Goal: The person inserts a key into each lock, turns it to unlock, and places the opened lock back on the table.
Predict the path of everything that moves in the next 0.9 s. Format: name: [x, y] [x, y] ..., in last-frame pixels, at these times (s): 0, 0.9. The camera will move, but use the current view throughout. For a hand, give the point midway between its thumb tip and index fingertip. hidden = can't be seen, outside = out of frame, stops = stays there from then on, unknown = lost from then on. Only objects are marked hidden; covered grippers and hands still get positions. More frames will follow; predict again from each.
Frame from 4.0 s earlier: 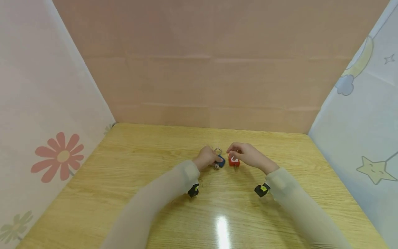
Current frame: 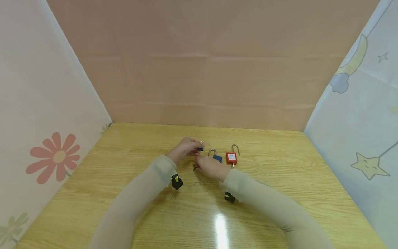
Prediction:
small metal key: [195, 167] [207, 165]
right hand: [199, 169] [210, 164]

